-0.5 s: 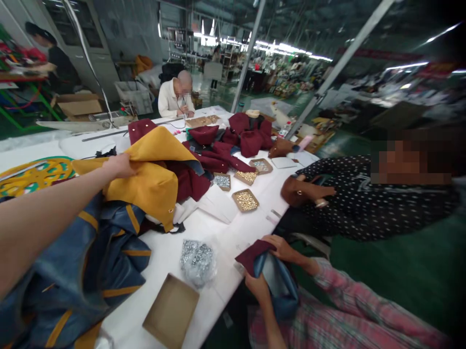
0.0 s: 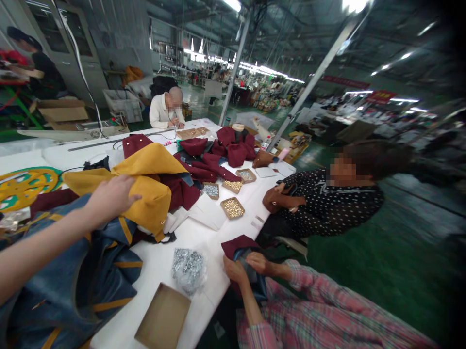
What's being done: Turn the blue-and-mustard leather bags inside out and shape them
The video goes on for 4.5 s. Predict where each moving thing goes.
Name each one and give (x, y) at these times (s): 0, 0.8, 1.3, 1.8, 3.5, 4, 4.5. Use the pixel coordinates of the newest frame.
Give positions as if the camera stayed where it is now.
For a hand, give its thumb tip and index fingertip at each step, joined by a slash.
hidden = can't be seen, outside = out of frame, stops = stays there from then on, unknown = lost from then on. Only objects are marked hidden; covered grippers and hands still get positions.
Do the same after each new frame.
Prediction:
mustard and blue leather bag: hidden outside outside outside hidden hidden (149, 314)
left hand: (140, 198)/(134, 185) outside outside outside unknown

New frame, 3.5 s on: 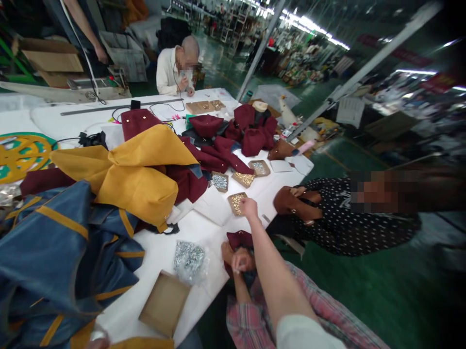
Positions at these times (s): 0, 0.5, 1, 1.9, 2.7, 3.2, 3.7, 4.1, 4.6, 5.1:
mustard and blue leather bag: hidden hidden (149, 333) outside outside outside outside outside outside outside
right hand: (238, 202)/(239, 203) (240, 203)/(239, 204) (231, 204)/(227, 201) (140, 332)/(126, 340) (142, 334)/(124, 339) outside/(123, 311) (136, 312)/(131, 308) (116, 346)/(113, 303) outside/(93, 336) (186, 294)/(185, 287)

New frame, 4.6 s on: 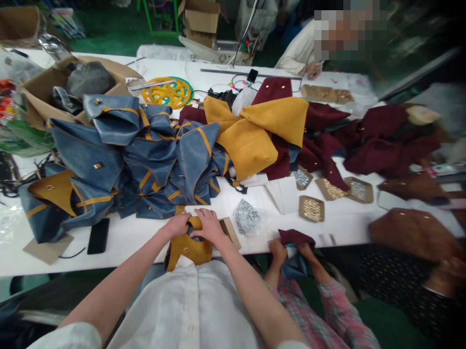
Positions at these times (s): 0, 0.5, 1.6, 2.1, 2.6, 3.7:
empty shallow cardboard box: (229, 234) (228, 232) (264, 191) stops
left hand: (187, 226)/(190, 220) (179, 232)/(186, 223) (192, 226)/(192, 220) unknown
right hand: (195, 228)/(197, 211) (245, 233)/(244, 229) (251, 216)/(251, 216) (256, 216)/(255, 216) (196, 235)/(190, 237) (194, 229)/(190, 230)

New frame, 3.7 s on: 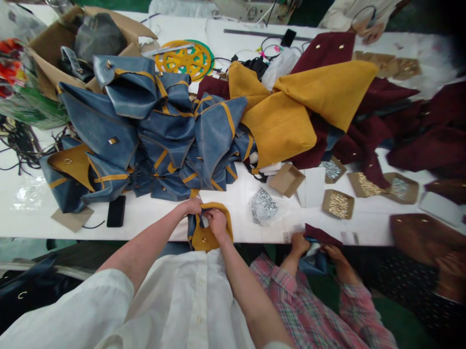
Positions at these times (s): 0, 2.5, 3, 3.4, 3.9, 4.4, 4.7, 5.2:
mustard and blue leather bag: (209, 229) (216, 236) (221, 229) (216, 226) (217, 228) (217, 235) stops
left hand: (203, 214)/(201, 211) (228, 216)/(223, 211) unknown
right hand: (208, 213)/(204, 214) (217, 208)/(222, 207) (233, 217)/(233, 214) (230, 216)/(232, 213) (228, 220)/(228, 217) (231, 228)/(232, 227) stops

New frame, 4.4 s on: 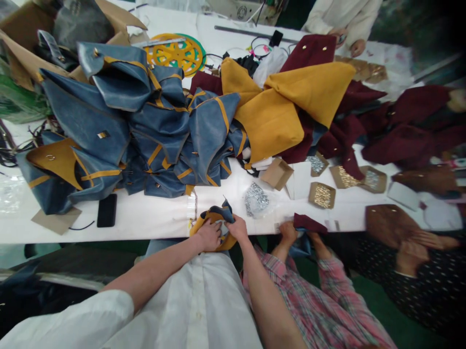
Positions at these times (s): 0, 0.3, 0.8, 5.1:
mustard and blue leather bag: (213, 229) (215, 229) (214, 226) (201, 227)

